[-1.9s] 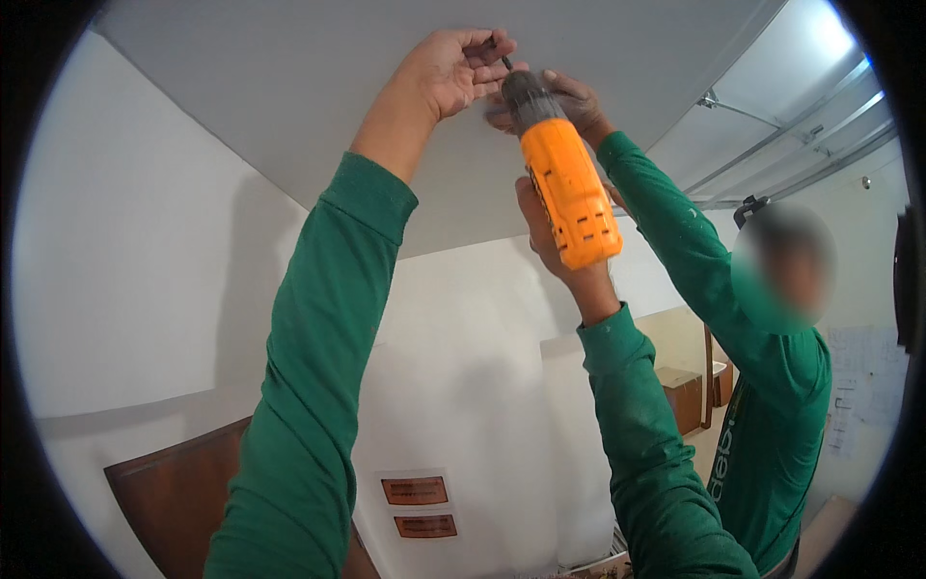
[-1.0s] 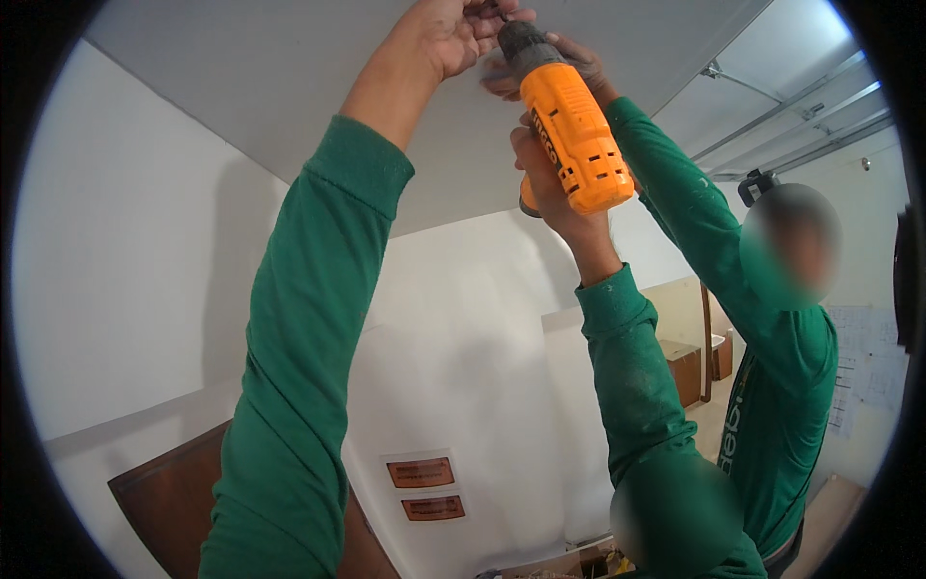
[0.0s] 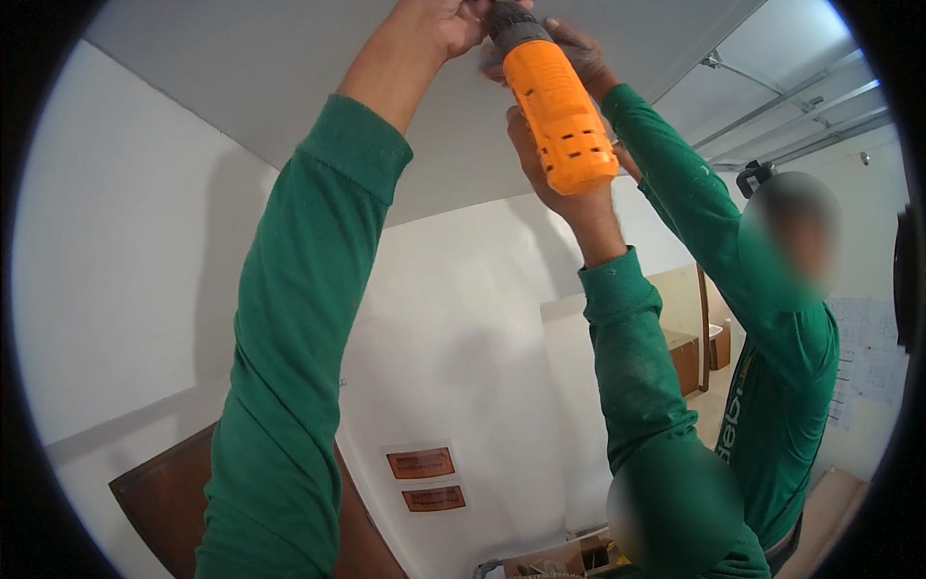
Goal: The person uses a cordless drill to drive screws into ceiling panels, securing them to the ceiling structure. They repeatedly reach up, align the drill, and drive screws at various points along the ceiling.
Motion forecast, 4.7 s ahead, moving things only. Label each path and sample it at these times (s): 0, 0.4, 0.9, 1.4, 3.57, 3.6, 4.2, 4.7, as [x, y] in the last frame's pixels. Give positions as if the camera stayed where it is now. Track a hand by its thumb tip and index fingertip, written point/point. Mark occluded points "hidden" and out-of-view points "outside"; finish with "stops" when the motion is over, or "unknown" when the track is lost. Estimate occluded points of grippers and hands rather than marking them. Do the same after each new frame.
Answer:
orange cordless drill: [554, 109] [576, 107] [587, 106] [556, 110] [582, 92] [582, 93] [584, 86] [590, 84]
right hand: [502, 131]/[517, 103] [512, 111]/[519, 104] [528, 107]/[540, 103] [502, 126]/[515, 113] [521, 101]/[529, 108] [522, 101]/[529, 109] [522, 96]/[533, 104] [533, 102]/[542, 106]

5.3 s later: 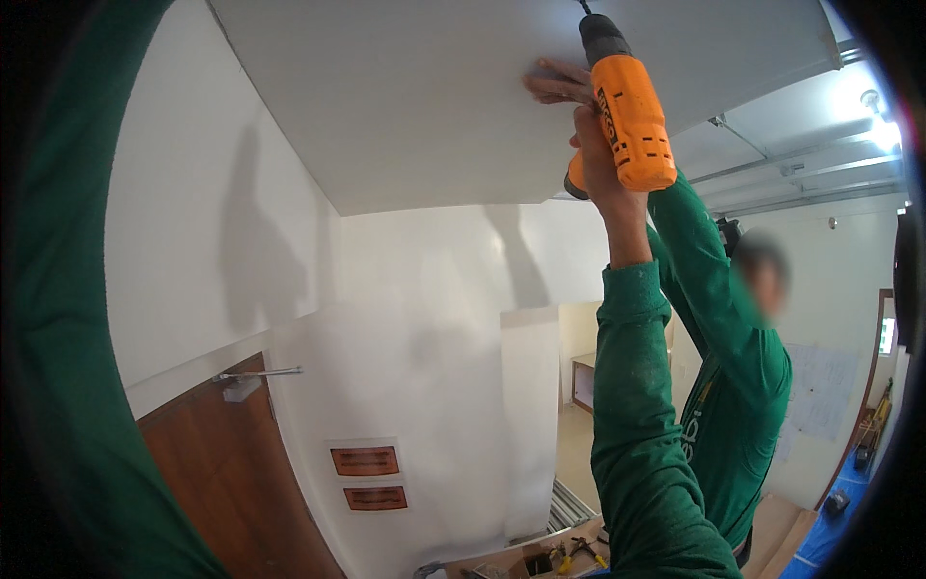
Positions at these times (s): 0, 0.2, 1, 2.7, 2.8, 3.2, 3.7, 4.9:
orange cordless drill: [627, 113] [630, 108] [625, 107] [601, 519] [597, 544] outside outside outside
right hand: [570, 110]/[575, 93] [582, 112]/[585, 105] [581, 119]/[591, 94] [574, 538]/[576, 531] [578, 562]/[577, 558] outside outside outside

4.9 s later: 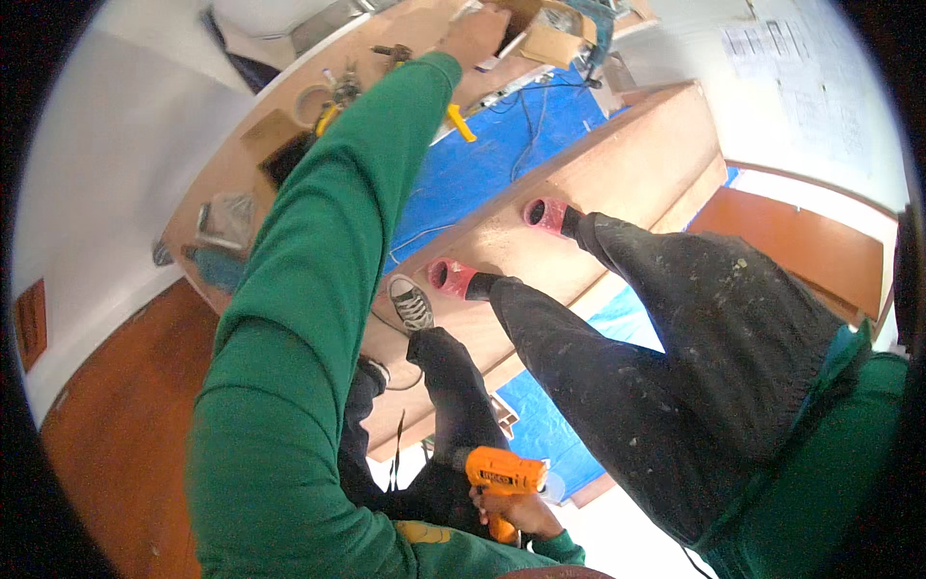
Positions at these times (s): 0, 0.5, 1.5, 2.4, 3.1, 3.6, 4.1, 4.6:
orange cordless drill: [501, 472] [498, 476] [516, 458] outside hidden hidden hidden hidden
left hand: [497, 29]/[502, 18] [475, 27]/[477, 20] [356, 290]/[349, 291] unknown
right hand: [478, 497]/[474, 484] [476, 502]/[470, 490] [491, 486]/[487, 474] outside/[208, 578] unknown

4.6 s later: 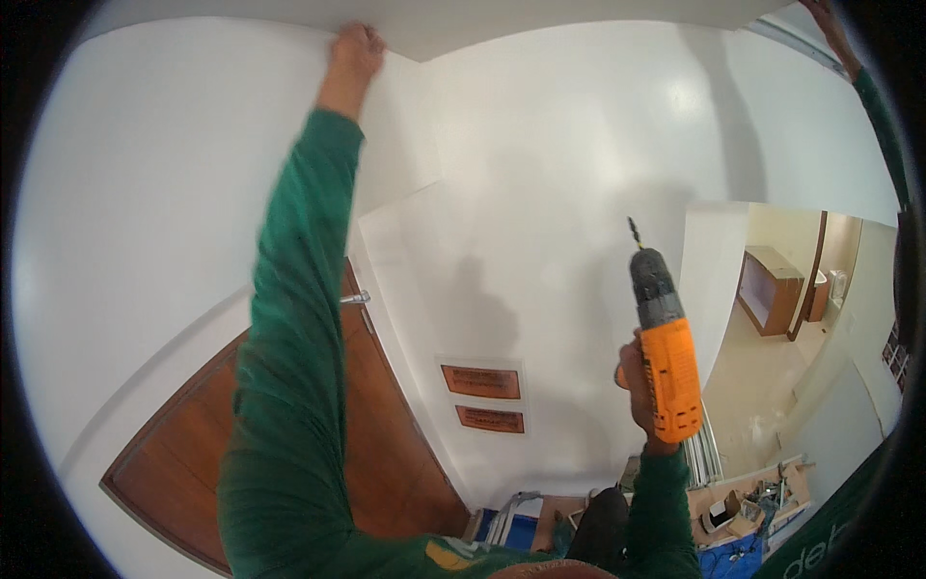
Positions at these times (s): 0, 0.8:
orange cordless drill: [667, 359] [630, 263]
small black screw: [631, 223] [580, 194]
left hand: [397, 34]/[392, 34] [415, 16]/[403, 11]
right hand: [633, 356]/[647, 340] [598, 276]/[602, 267]

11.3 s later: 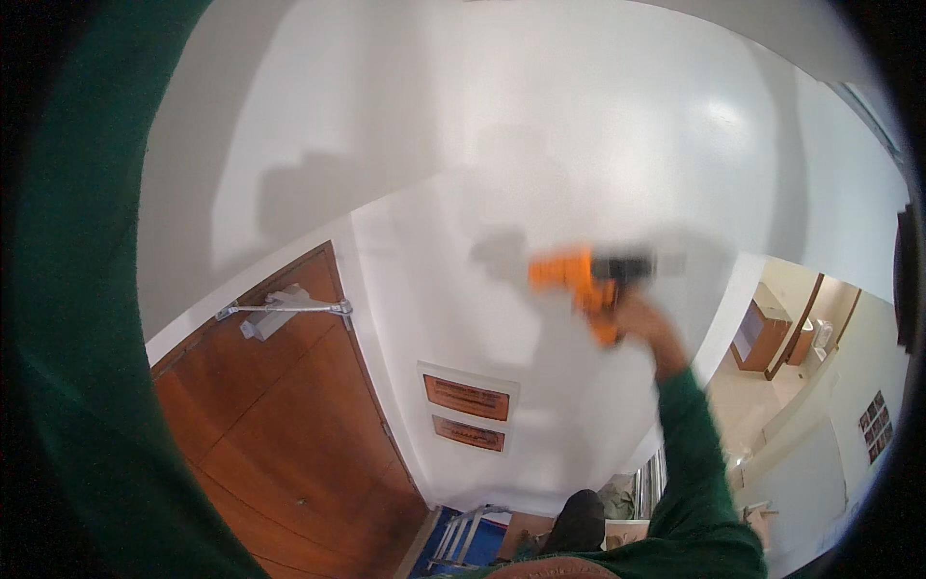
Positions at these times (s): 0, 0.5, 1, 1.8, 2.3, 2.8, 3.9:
orange cordless drill: [582, 275] [587, 522] [578, 555] [757, 289] [740, 112] [716, 96] [709, 91]
small black screw: hidden hidden hidden [753, 156] [701, 7] hidden hidden
right hand: [575, 311]/[578, 301] [579, 534]/[583, 525] [578, 578]/[584, 555] [719, 288]/[727, 268] [708, 104]/[708, 87] [684, 88]/[682, 76] [676, 78]/[675, 68]

